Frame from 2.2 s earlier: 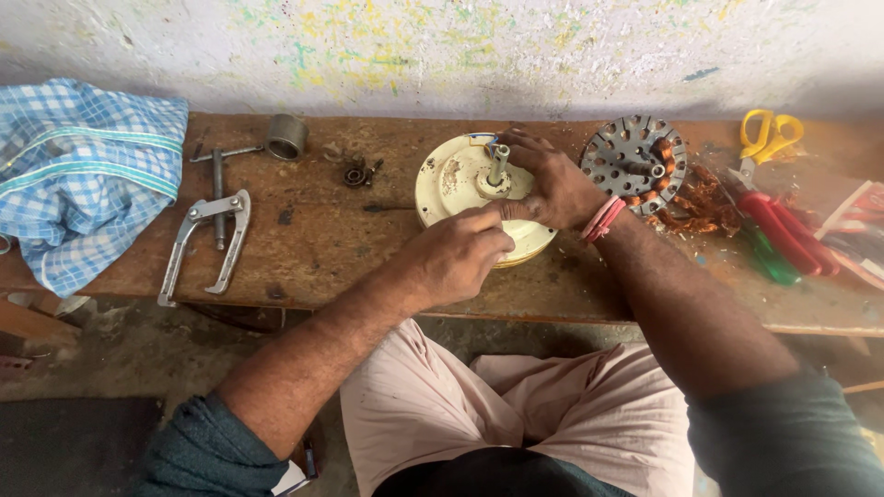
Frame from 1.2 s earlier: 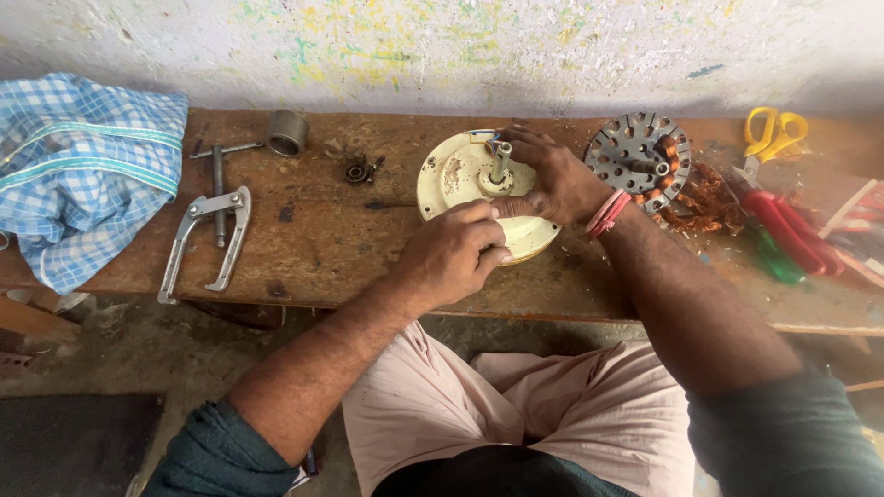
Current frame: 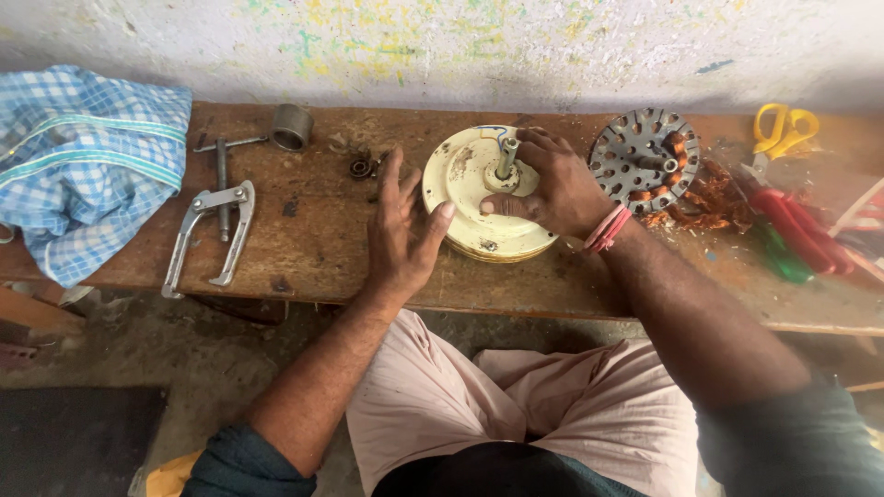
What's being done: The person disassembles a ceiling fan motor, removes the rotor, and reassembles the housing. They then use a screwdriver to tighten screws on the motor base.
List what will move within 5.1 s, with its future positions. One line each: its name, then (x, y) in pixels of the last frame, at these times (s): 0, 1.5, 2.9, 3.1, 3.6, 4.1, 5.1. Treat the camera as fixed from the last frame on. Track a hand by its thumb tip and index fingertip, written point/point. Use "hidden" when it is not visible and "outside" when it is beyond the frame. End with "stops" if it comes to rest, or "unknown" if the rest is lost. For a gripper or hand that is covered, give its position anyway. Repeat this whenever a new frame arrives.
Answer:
left hand: (447, 208)/(392, 153) (422, 93)/(407, 82) (459, 212)/(422, 177) (482, 239)/(478, 208) (501, 248)/(493, 239) (505, 253)/(504, 243) (506, 249)/(516, 225)

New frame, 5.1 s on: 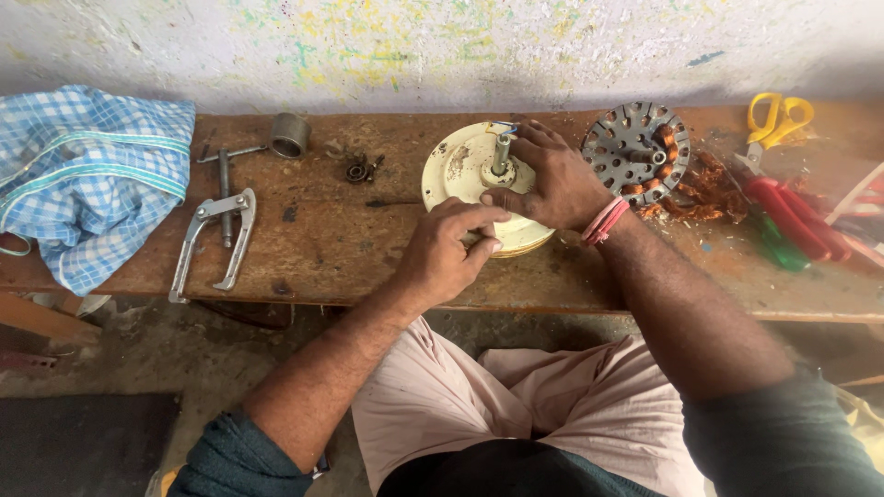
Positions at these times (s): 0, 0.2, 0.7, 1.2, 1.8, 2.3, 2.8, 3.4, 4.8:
left hand: (497, 244)/(505, 220) (491, 252)/(506, 212) (489, 248)/(499, 242) (499, 244)/(493, 240) (507, 221)/(474, 147) (505, 229)/(468, 153) (506, 222)/(473, 149) (507, 221)/(474, 149) (504, 215)/(470, 147)
right hand: (489, 203)/(503, 148) (490, 200)/(504, 147) (488, 207)/(503, 149) (488, 208)/(506, 135) (494, 204)/(507, 136) (489, 210)/(506, 136) (507, 162)/(524, 115) (493, 158)/(514, 127) (497, 240)/(511, 230)

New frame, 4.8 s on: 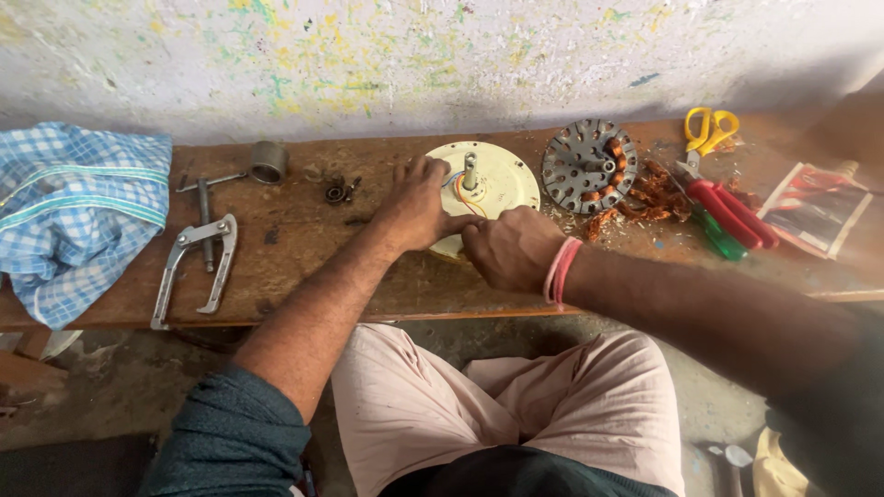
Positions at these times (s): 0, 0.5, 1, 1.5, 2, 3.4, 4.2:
left hand: (479, 227)/(444, 167) (476, 229)/(443, 165) (479, 226)/(442, 165) (481, 227)/(442, 166) (479, 227)/(443, 165) (478, 229)/(445, 162) (441, 171)/(422, 153)
right hand: (475, 250)/(487, 240) (469, 250)/(481, 237) (469, 251)/(484, 239) (472, 247)/(492, 246) (479, 251)/(487, 238) (463, 245)/(473, 228) (509, 253)/(487, 197)

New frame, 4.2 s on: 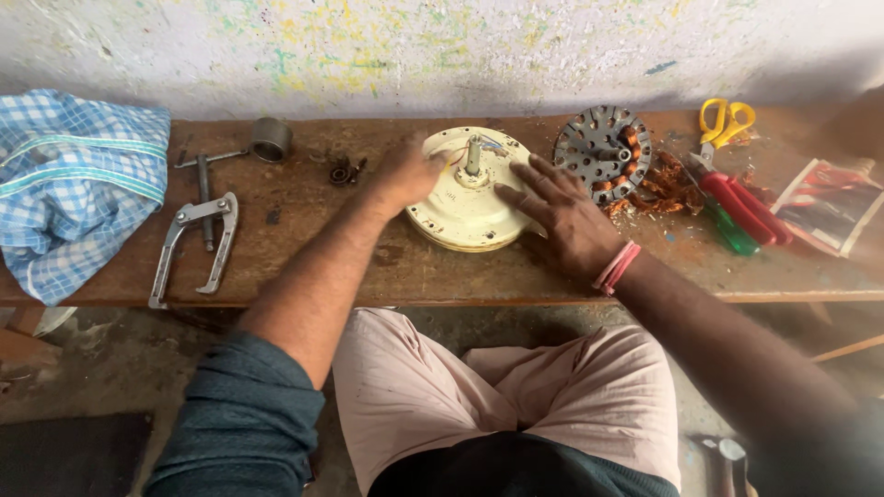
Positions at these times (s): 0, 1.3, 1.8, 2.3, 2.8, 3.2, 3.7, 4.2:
small metal screw: hidden (358, 172) (362, 167) (477, 233) hidden hidden hidden hidden
left hand: (448, 156)/(429, 137) (361, 186)/(351, 180) (364, 197)/(350, 168) (472, 239)/(475, 230) (486, 239)/(497, 231) (483, 241)/(485, 237) (486, 244)/(472, 236) (481, 240)/(473, 236)

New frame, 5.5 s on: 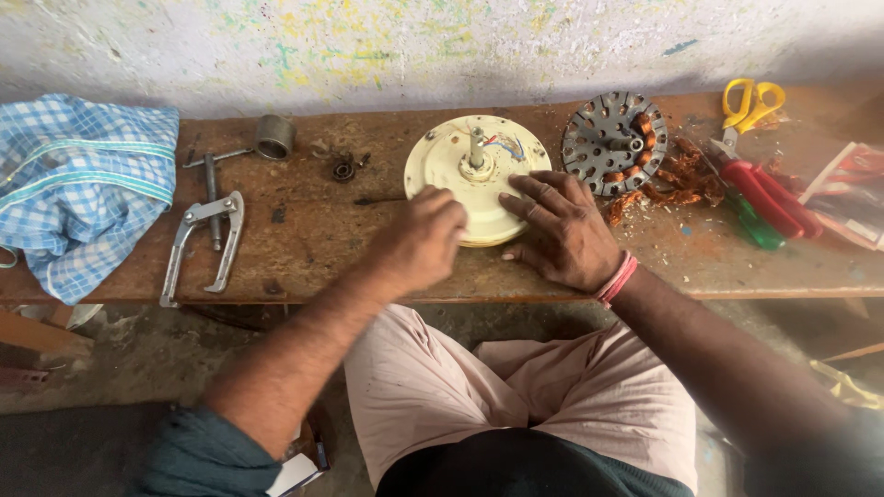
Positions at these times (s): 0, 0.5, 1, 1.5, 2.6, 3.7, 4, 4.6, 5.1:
left hand: (463, 232)/(459, 230) (365, 169)/(361, 141) (373, 134)/(369, 123) (477, 235)/(483, 229) (480, 239)/(485, 232) (446, 253)/(468, 190) (443, 244)/(470, 177) (459, 235)/(468, 171) (449, 217)/(474, 172)
right hand: (505, 258)/(503, 196) (512, 250)/(495, 199) (507, 248)/(500, 191) (512, 246)/(502, 192) (511, 246)/(502, 192) (512, 240)/(497, 186) (507, 230)/(495, 174) (515, 213)/(496, 169) (492, 227)/(494, 220)

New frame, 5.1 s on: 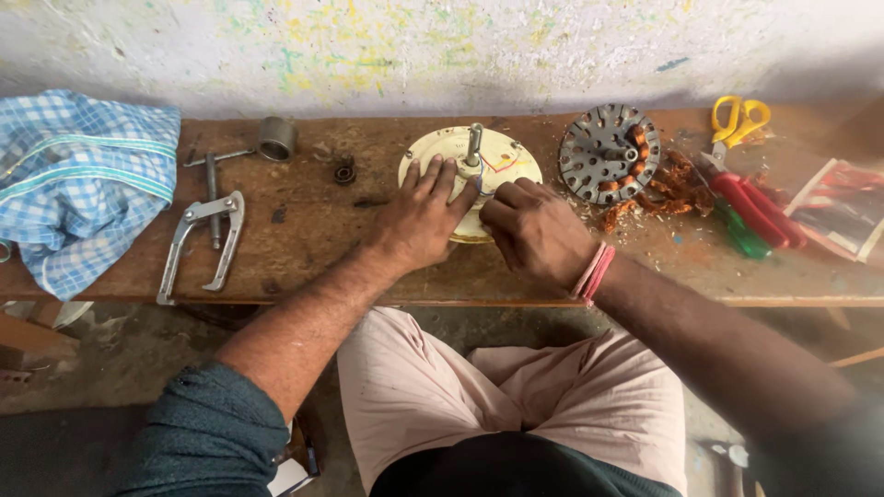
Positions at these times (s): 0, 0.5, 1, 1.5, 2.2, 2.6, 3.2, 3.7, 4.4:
green-handled screwdriver: (742, 233) (742, 233) (742, 233) (742, 233) (742, 233) (742, 233) (742, 233) (757, 208) (779, 172)
left hand: (451, 221)/(476, 177) (453, 231)/(477, 178) (451, 233)/(474, 178) (451, 224)/(475, 179) (446, 253)/(469, 189) (469, 257)/(453, 196) (473, 261)/(444, 182) (446, 215)/(400, 163) (451, 150)/(449, 133)
right hand: (494, 230)/(496, 223) (487, 225)/(486, 210) (481, 218)/(488, 204) (482, 221)/(506, 224) (449, 156)/(467, 131) (451, 142)/(480, 162) (622, 40)/(592, 132) (711, 205)/(723, 199) (780, 180)/(809, 161)

